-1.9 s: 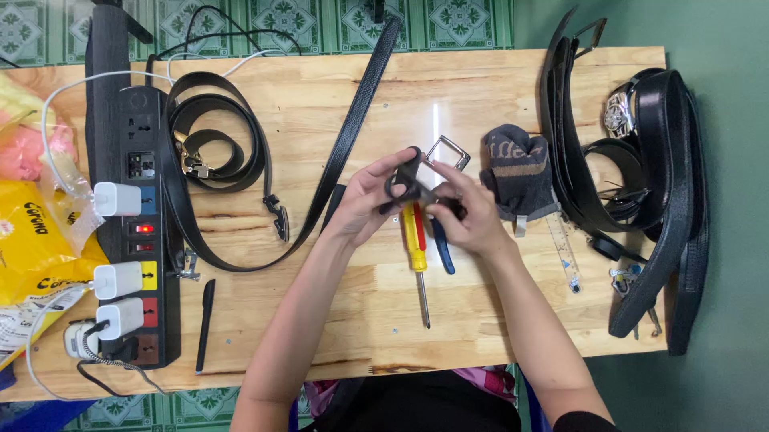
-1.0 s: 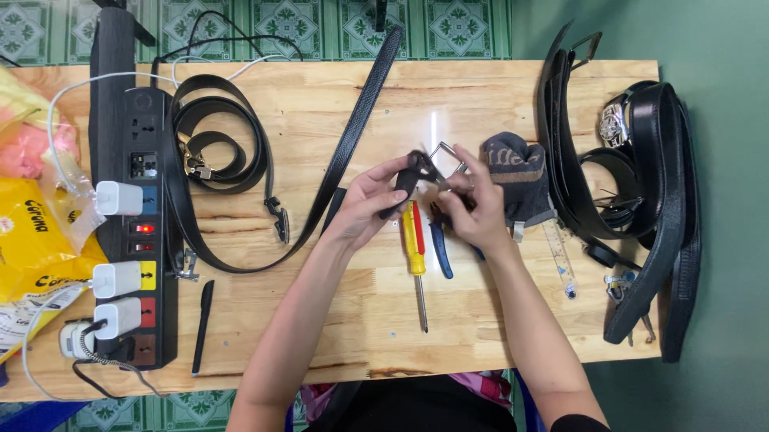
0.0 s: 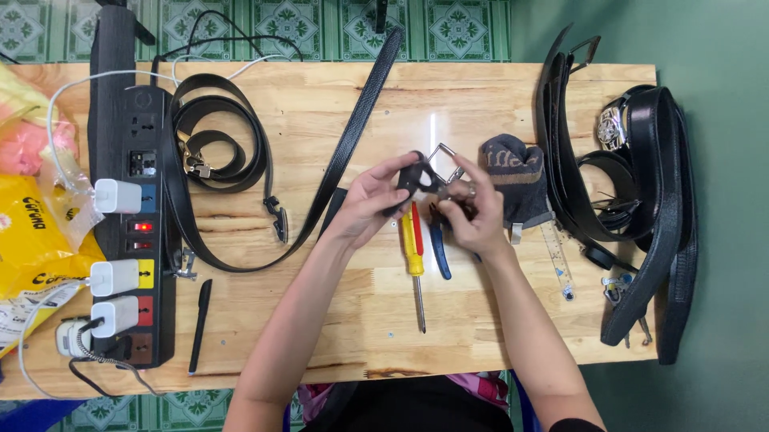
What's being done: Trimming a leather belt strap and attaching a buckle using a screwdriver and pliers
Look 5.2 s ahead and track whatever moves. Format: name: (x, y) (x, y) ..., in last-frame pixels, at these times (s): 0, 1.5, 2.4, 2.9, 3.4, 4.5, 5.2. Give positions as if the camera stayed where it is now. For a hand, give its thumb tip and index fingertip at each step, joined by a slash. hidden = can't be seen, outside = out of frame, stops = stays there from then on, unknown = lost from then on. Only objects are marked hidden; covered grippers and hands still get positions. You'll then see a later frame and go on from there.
black-handled scissors: (442, 190) (436, 184) (456, 168) (454, 168) (464, 162) (484, 171) (468, 171)
oval black leather piece with holes: (405, 185) (407, 180) (389, 175) (397, 185) (403, 190) (399, 187) (419, 203)
left hand: (409, 195)/(417, 159) (417, 196)/(404, 144) (403, 173)/(391, 160) (407, 178)/(388, 167) (410, 181)/(395, 171) (408, 176)/(403, 173) (424, 204)/(416, 193)
right hand: (444, 198)/(459, 156) (437, 198)/(433, 172) (461, 174)/(449, 151) (460, 173)/(449, 150) (471, 167)/(456, 145) (493, 160)/(510, 152) (474, 173)/(497, 164)

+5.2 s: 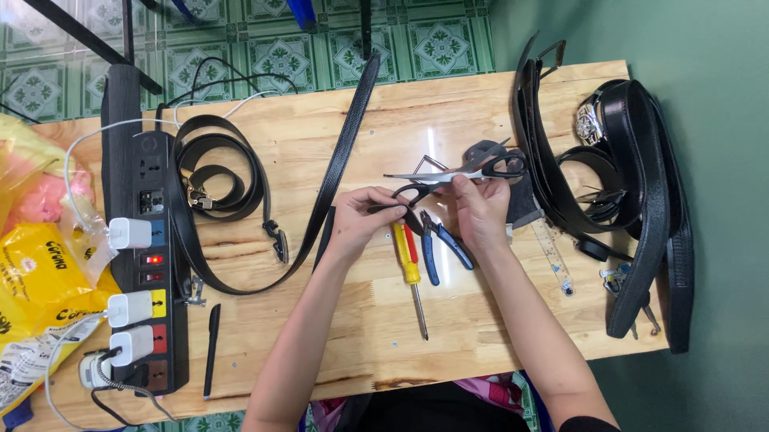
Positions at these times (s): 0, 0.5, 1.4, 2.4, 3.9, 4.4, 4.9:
black-handled scissors: (447, 179) (427, 157) (405, 175) (408, 184) (405, 198) (404, 204) (407, 192)
oval black leather piece with holes: (402, 212) (389, 201) (405, 215) (359, 183) (357, 197) (362, 192) (357, 182)
left hand: (407, 213)/(399, 204) (390, 198)/(380, 192) (430, 229)/(421, 228) (364, 178)/(349, 158) (373, 187)/(366, 182) (369, 188)/(369, 187) (364, 178)/(326, 186)
right hand: (455, 181)/(477, 170) (485, 169)/(481, 164) (417, 199)/(413, 185) (404, 211)/(408, 209) (415, 224)/(429, 206) (413, 227)/(430, 207) (405, 217)/(410, 217)

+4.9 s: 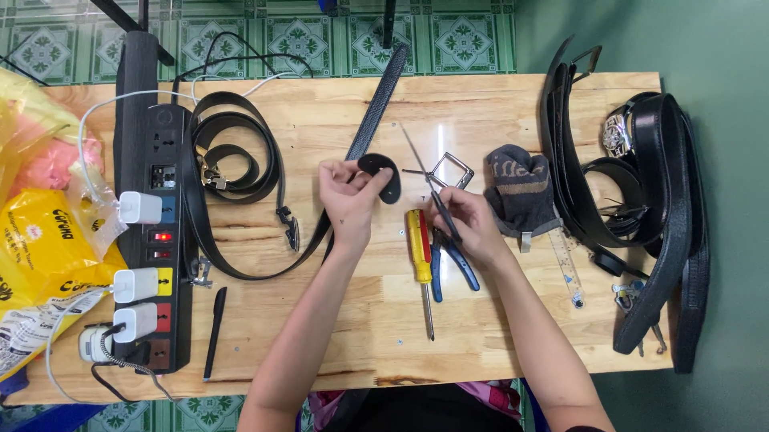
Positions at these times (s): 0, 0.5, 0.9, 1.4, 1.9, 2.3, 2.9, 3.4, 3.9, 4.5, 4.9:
black-handled scissors: (433, 190) (431, 191) (447, 178) (478, 165) (462, 171) (465, 167) (462, 168) (463, 168) (459, 167) stops
oval black leather piece with holes: (381, 174) (380, 156) (410, 161) (454, 118) (445, 118) stops
left hand: (389, 170)/(349, 176) (397, 178)/(369, 145) (419, 185)/(399, 149) (464, 143)/(448, 104) (456, 147)/(443, 97) stops
right hand: (428, 214)/(433, 215) (429, 213)/(430, 216) (456, 209)/(436, 210) (483, 200)/(453, 195) (467, 207)/(440, 200) (471, 204)/(444, 199) (467, 203)/(443, 198) (467, 205)/(442, 201) (462, 205)/(440, 203) (458, 204)/(440, 204) (456, 202)/(440, 204)

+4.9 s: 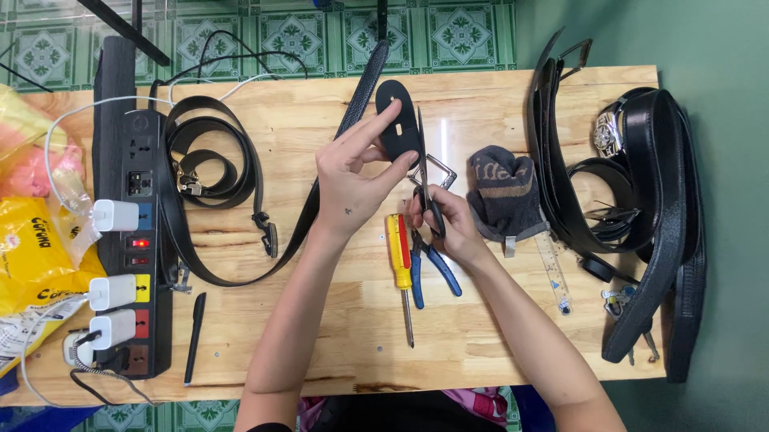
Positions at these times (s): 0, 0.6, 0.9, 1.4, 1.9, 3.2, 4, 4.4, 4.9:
black-handled scissors: (424, 173) (430, 175) (428, 172) (428, 171) (428, 170) (434, 167) (456, 163) (449, 164) (445, 166)
oval black leather piece with holes: (398, 126) (408, 134) (405, 132) (408, 137) (408, 137) (419, 146) (419, 142) (422, 145) (425, 152)
left hand: (412, 154)/(394, 104) (422, 162)/(407, 105) (418, 161)/(403, 105) (419, 165)/(406, 107) (419, 166)/(409, 109) (424, 174)/(422, 118) (430, 172)/(413, 107) (435, 176)/(407, 97) (436, 176)/(404, 96)
right hand: (421, 212)/(410, 211) (427, 208)/(414, 210) (427, 209)/(414, 210) (423, 207)/(414, 209) (421, 206)/(415, 210) (425, 201)/(416, 207) (456, 192)/(431, 196) (448, 196)/(427, 200) (445, 197)/(426, 201)

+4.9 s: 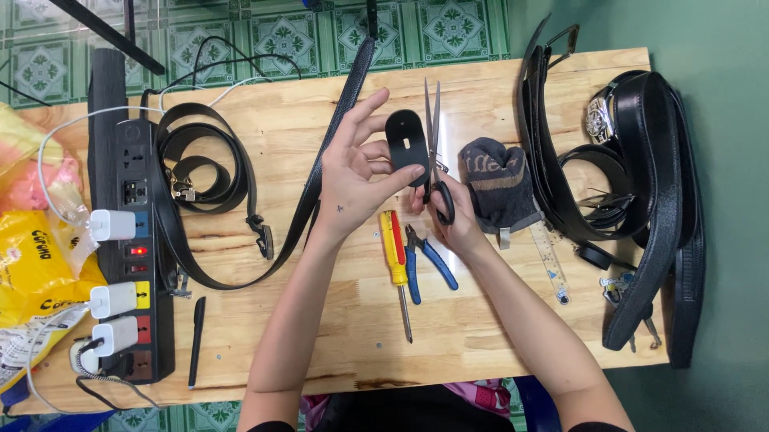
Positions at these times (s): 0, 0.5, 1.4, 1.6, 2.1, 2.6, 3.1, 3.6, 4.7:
black-handled scissors: (433, 160) (431, 160) (429, 162) (429, 162) (424, 167) (420, 171) (415, 171) (419, 162) (442, 159)
oval black leather piece with holes: (407, 146) (407, 144) (400, 143) (397, 142) stops
left hand: (420, 170)/(384, 92) (420, 170)/(386, 95) (394, 140)/(369, 143) (384, 135)/(391, 131) (407, 156)/(392, 116) (402, 157)/(391, 116) (398, 160)/(387, 117) (405, 159)/(389, 114) (404, 158)/(382, 106)
right hand: (433, 191)/(416, 196) (432, 192)/(414, 197) (428, 194)/(412, 197) (428, 194)/(413, 197) (420, 203)/(408, 202) (416, 208)/(406, 204) (401, 203)/(414, 200) (410, 196)/(425, 194) (421, 184)/(429, 189)

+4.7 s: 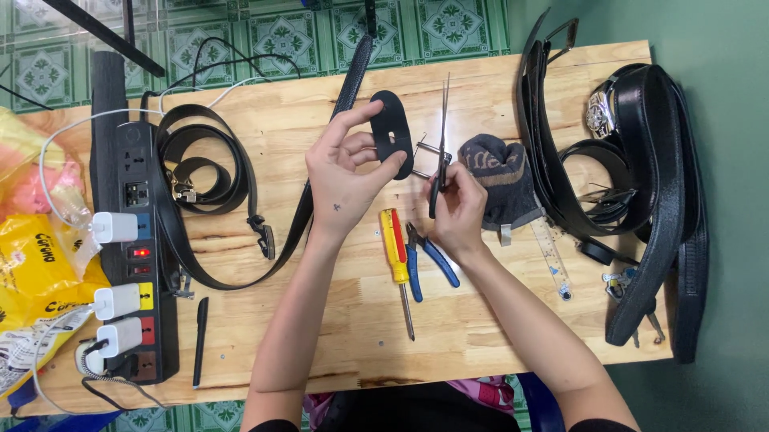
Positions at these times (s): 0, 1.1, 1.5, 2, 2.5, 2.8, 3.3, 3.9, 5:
black-handled scissors: (441, 156) (438, 160) (437, 160) (437, 159) (438, 159) (438, 159) (437, 161) (417, 169) (422, 171)
oval black leather piece with holes: (392, 136) (389, 143) (396, 150) (392, 158) (399, 133) (386, 126) (384, 126) (377, 115) (396, 111)
left hand: (402, 155)/(379, 103) (395, 140)/(383, 109) (399, 144)/(394, 128) (407, 152)/(398, 141) (408, 159)/(396, 129) (392, 142)/(363, 103) (392, 144)/(377, 112) (389, 132)/(366, 90) (403, 144)/(388, 91)
right hand: (420, 182)/(429, 187) (419, 186)/(424, 188) (414, 186)/(421, 187) (416, 185)/(423, 186) (417, 185)/(422, 186) (416, 186)/(421, 186) (416, 189)/(420, 187) (410, 206)/(400, 203) (416, 205)/(406, 202)

